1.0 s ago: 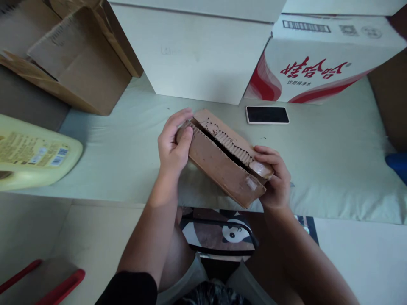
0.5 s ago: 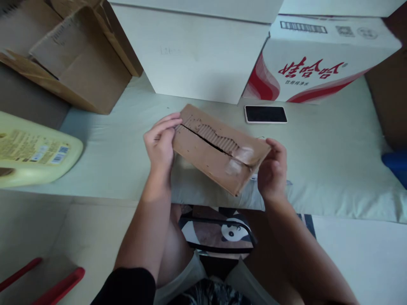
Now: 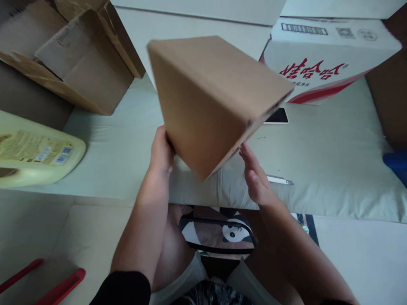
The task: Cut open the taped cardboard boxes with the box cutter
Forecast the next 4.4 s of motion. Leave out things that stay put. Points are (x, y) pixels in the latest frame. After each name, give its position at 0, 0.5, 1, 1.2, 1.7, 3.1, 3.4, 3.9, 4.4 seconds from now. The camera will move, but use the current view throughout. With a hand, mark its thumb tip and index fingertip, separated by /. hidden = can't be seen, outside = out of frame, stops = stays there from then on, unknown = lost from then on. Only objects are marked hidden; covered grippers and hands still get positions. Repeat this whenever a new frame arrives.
small brown cardboard box: (213, 102) (225, 135) (209, 145) stops
white box cutter: (277, 180) (277, 180) (277, 180) (277, 180) (271, 183) hidden hidden hidden (241, 190)
left hand: (166, 119)/(181, 130) (208, 157)/(198, 175) (192, 134)/(190, 122) (192, 132)/(190, 122) (193, 132)/(190, 122) (193, 133)/(189, 123) stops
right hand: (245, 173)/(233, 146) (259, 157)/(249, 142) (253, 159)/(236, 146) (252, 168)/(253, 157) (267, 183)/(271, 184) (262, 189)/(254, 185) (246, 187)/(240, 185) (239, 187)/(236, 185) (242, 190)/(238, 188)

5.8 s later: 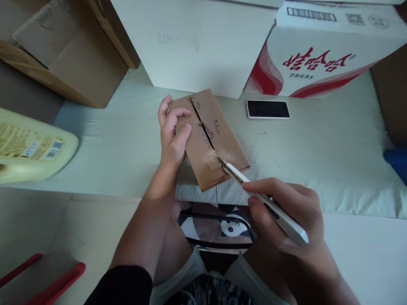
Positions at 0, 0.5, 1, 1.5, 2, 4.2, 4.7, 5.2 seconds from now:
small brown cardboard box: (209, 138) (210, 139) (209, 139) (195, 132) (212, 123) (220, 149) (220, 157) (229, 176)
white box cutter: (264, 200) (277, 213) (280, 189) (283, 173) stops
left hand: (191, 128)/(185, 118) (192, 126)/(186, 118) (192, 126)/(187, 117) (166, 114)/(163, 108) (167, 110)/(172, 115) unknown
right hand: (249, 198)/(243, 199) (260, 208)/(252, 211) (256, 172)/(261, 154) (242, 161)/(242, 153) (242, 166)/(238, 145) (283, 150)/(263, 145) (284, 156)/(265, 161) (271, 160)/(266, 161)

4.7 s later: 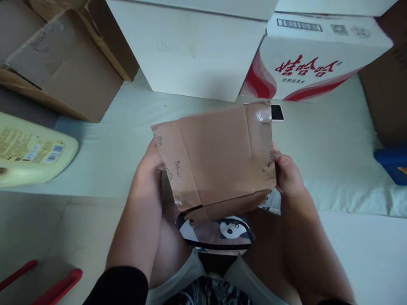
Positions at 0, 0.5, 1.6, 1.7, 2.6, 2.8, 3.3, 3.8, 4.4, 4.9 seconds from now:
small brown cardboard box: (216, 158) (226, 176) (231, 174) (233, 172) (204, 119) (210, 121) (262, 109) outside (354, 77) (354, 77)
right hand: (277, 157)/(260, 162) (264, 161)/(261, 162) (271, 147)/(285, 136) (273, 147)/(285, 137) (257, 154)/(250, 157) (247, 157)/(250, 167) (284, 151)/(280, 163) (369, 204)/(379, 216) (354, 117)/(359, 122) (247, 135)/(251, 129)

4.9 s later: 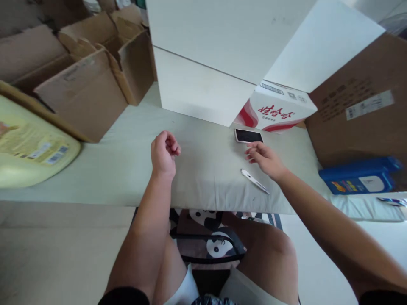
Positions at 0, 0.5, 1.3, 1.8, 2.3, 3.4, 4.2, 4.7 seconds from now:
small brown cardboard box: (67, 89) (67, 89) (181, 130) (210, 166) (208, 174) (214, 173) (190, 165) (212, 135)
left hand: (166, 127)/(170, 141) (81, 135)/(96, 151) (58, 143)/(84, 142) (190, 130)/(195, 140) (206, 137)/(200, 132) (207, 139)/(210, 141) (179, 133)/(188, 132) (185, 132)/(194, 142)
right hand: (245, 151)/(247, 147) (81, 125)/(33, 85) (201, 151)/(204, 146) (245, 175)/(251, 159) (254, 186)/(240, 173) (250, 184)/(244, 167) (250, 174)/(236, 163) (231, 188)/(232, 164)

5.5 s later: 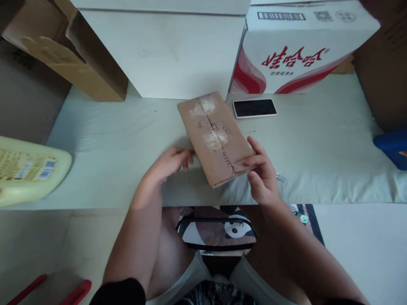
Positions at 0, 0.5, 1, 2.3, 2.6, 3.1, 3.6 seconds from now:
small brown cardboard box: (215, 139) (204, 154) (206, 153) (208, 156) (212, 158) stops
white box cutter: (280, 177) (280, 177) (280, 177) (304, 147) (286, 161) (249, 180) (252, 184)
left hand: (194, 150)/(191, 161) (186, 146)/(172, 115) (184, 145)/(175, 120) (184, 146)/(180, 128) (188, 147)/(184, 130) (189, 148)/(186, 131) (191, 149)/(188, 132)
right hand: (248, 174)/(242, 166) (240, 176)/(233, 161) (240, 177)/(230, 153) (333, 140)/(337, 135) (298, 156)/(308, 169) (242, 177)/(234, 179) (244, 180)/(237, 180)

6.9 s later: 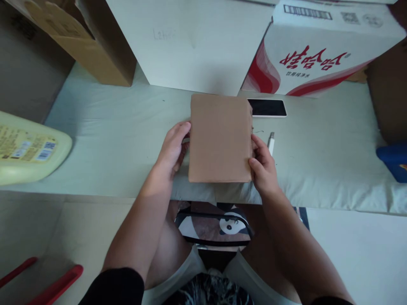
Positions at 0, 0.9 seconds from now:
left hand: (191, 122)/(195, 128) (178, 121)/(179, 123)
right hand: (249, 159)/(250, 137) (248, 175)/(241, 155)

